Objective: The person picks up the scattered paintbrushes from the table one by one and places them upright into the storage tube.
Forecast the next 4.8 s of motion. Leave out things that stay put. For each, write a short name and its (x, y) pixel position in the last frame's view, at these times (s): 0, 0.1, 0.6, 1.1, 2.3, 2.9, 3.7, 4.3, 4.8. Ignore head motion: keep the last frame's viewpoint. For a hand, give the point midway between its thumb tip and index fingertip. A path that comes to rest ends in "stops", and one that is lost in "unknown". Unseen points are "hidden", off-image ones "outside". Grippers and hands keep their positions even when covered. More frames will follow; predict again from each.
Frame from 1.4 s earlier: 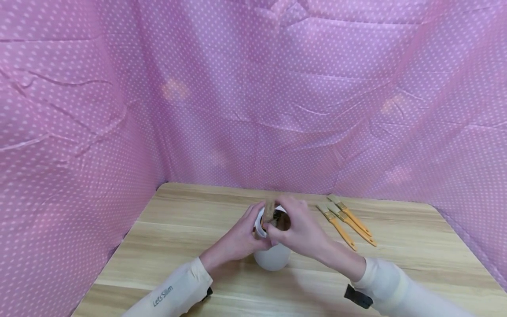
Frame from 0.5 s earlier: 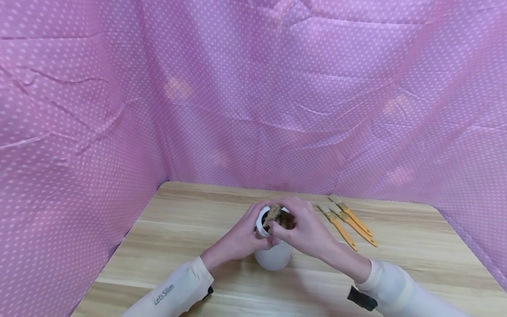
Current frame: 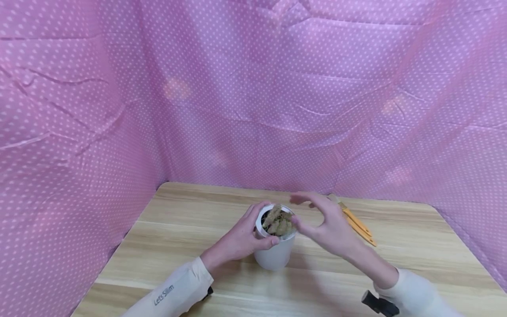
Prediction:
orange-handled paintbrush: (352, 215) (352, 215) (352, 215) (352, 215) (352, 202) (329, 189) (295, 190) (288, 210) (288, 218)
right hand: (287, 207) (299, 203) (343, 205) (348, 209) (345, 199) (322, 186) (295, 186) (286, 207) (287, 215)

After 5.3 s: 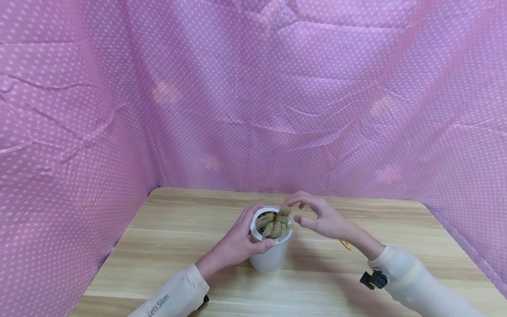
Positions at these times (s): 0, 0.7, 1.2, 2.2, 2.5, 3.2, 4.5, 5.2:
orange-handled paintbrush: (346, 224) (346, 224) (345, 223) (341, 212) (335, 200) (305, 173) (264, 225) (264, 218)
right hand: (287, 213) (334, 205) (335, 214) (331, 209) (325, 193) (306, 169) (257, 216) (309, 192)

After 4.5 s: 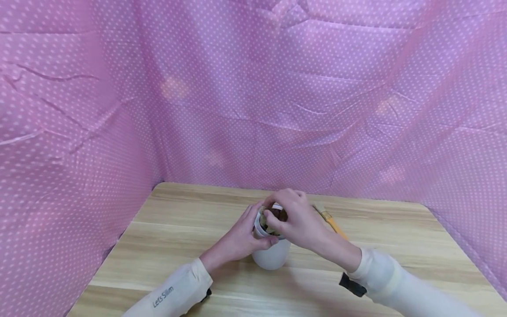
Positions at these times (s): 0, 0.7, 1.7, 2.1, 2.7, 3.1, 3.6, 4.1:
orange-handled paintbrush: (332, 224) (332, 224) (333, 223) (334, 223) (317, 204) (305, 176) (287, 183) (279, 206)
right hand: (262, 211) (313, 189) (322, 216) (321, 214) (308, 196) (302, 173) (287, 179) (276, 199)

